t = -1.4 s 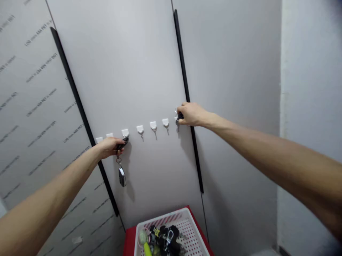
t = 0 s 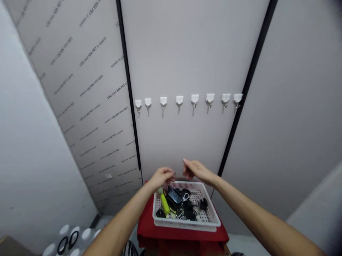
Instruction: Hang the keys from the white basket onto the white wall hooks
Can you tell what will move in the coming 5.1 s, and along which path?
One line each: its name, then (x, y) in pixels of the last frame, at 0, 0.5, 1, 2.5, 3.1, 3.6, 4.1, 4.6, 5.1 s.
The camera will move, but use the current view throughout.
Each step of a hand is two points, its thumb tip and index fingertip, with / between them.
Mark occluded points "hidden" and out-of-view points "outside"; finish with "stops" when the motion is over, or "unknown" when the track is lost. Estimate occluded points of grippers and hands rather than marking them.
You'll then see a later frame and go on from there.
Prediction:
black car fob with leather strap: (174, 196) (174, 196) (174, 196) (176, 197) (175, 188) (149, 155) (137, 129) (138, 131) (140, 135)
left hand: (175, 174)/(175, 176) (164, 113)/(169, 133) (165, 132)/(167, 151) (171, 181)/(171, 183) (177, 194)/(179, 190) (148, 144)/(153, 146) (137, 120)/(139, 124) (137, 119)/(140, 122) (138, 129)/(140, 128)
right hand: (184, 158)/(184, 173) (191, 115)/(187, 135) (182, 135)/(182, 152) (180, 193)/(176, 194) (172, 186)/(168, 184) (147, 134)/(147, 133) (136, 112)/(137, 112) (135, 111)/(137, 110) (143, 123)/(144, 123)

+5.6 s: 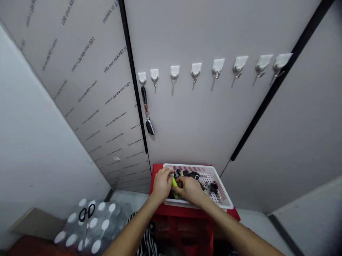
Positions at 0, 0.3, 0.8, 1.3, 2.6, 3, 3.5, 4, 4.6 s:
neon yellow fob keychain with lanyard: (174, 184) (176, 183) (188, 167) (194, 163) (177, 170) (166, 150) (159, 137) stops
left hand: (171, 178)/(175, 174) (168, 179)/(173, 170) (182, 172)/(181, 163) (184, 168)/(185, 168) (176, 149)/(177, 147) (168, 119)/(168, 122) (160, 102)/(159, 108) (161, 105)/(162, 108) (179, 165)/(181, 158)
right hand: (175, 186)/(176, 185) (179, 184)/(178, 185) (194, 166)/(191, 167) (200, 162)/(197, 164) (178, 143)/(178, 139) (160, 109)/(159, 104) (151, 91)/(152, 76) (152, 94)/(151, 75) (192, 170)/(189, 166)

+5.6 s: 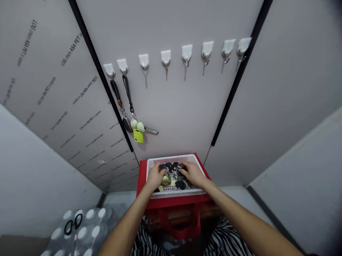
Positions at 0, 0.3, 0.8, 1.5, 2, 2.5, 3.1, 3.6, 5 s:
keyring with gold fish charm: (166, 180) (166, 179) (165, 165) (160, 154) (155, 154) (155, 123) (148, 93) (148, 99) (148, 99)
black key with silver clip: hidden hidden hidden hidden (187, 187) (187, 187) hidden hidden (177, 172)
left hand: (165, 170)/(166, 167) (168, 184)/(167, 165) (165, 168)/(166, 160) (159, 156)/(158, 149) (152, 154)/(152, 148) (151, 120)/(152, 113) (141, 87)/(145, 76) (165, 167)/(167, 158) (173, 168)/(176, 170)
right hand: (180, 169)/(177, 165) (182, 164)/(178, 161) (172, 174)/(166, 170) (165, 165)/(165, 157) (167, 158)/(165, 161) (156, 107)/(156, 110) (146, 71)/(144, 69) (181, 164)/(178, 162) (175, 168)/(173, 169)

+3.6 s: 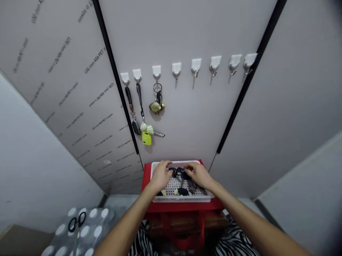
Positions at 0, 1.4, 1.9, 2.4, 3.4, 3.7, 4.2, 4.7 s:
black key with silver clip: hidden (182, 176) (176, 169) (170, 141) (176, 103) stops
bunch of black keys with long blade: (183, 191) (183, 191) (183, 191) (183, 191) (183, 191) (183, 191) (177, 178) (175, 171)
left hand: (170, 170)/(172, 162) (178, 172)/(180, 174) (176, 160)/(174, 155) (171, 138)/(174, 132) (169, 122)/(171, 114) (171, 172)/(173, 166) (175, 183)/(177, 175) (173, 172)/(174, 171)
right hand: (186, 168)/(183, 166) (180, 172)/(178, 173) (179, 170)/(174, 166) (168, 146)/(167, 145) (183, 104)/(181, 103) (187, 177)/(183, 173) (183, 174)/(182, 176) (185, 161)/(186, 164)

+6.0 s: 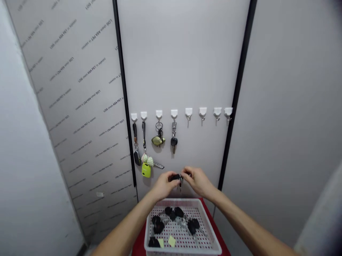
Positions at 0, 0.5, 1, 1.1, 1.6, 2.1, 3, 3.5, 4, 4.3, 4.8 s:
bunch of black keys with long blade: (177, 178) (190, 124) (188, 129) stops
bunch of wide black-headed keys: (175, 213) (175, 213) (175, 213) (175, 213) (173, 213) (173, 222) (179, 191) (199, 134) (202, 128) stops
small bunch of black-headed keys: (158, 225) (158, 225) (158, 225) (158, 225) (158, 225) (158, 225) (158, 225) (158, 225) (158, 225) (158, 225) (163, 233)
left hand: (180, 183)/(182, 179) (186, 126)/(184, 123) (182, 157)/(181, 148) (178, 180)/(179, 173) (165, 223)/(168, 212) (166, 223)/(168, 218) (183, 194)/(182, 186) (202, 143)/(203, 141) (204, 139)/(201, 137) (174, 198)/(176, 190) (160, 239)/(163, 228)
right hand: (182, 174)/(181, 179) (191, 117)/(190, 121) (198, 139)/(194, 136) (195, 163)/(191, 160) (180, 221)/(175, 211) (178, 219)/(174, 217) (182, 183)/(182, 187) (203, 126)/(203, 128) (206, 120)/(203, 120) (204, 163)/(200, 161) (171, 240)/(167, 231)

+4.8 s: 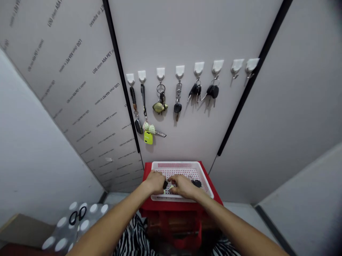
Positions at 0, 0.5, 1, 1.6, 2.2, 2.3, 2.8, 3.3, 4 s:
small bunch of black-headed keys: (165, 185) (171, 176) (178, 165) (221, 100) (230, 88) (229, 91) stops
bunch of round black-headed keys: (196, 184) (196, 184) (196, 184) (196, 184) (196, 184) (196, 184) (194, 182) (190, 179) (190, 180)
left hand: (163, 189)/(166, 182) (169, 171)/(170, 173) (179, 160)/(179, 162) (216, 113)/(214, 108) (231, 99)/(226, 96) (225, 113)/(221, 107) (188, 191)/(190, 182) (192, 187)/(194, 178) (189, 170)/(189, 176)
right hand: (173, 190)/(169, 184) (175, 178)/(172, 173) (181, 161)/(180, 164) (229, 90)/(228, 94) (240, 78)/(240, 79) (242, 87)/(240, 86) (199, 188)/(192, 182) (195, 179)/(188, 177) (192, 172)/(188, 171)

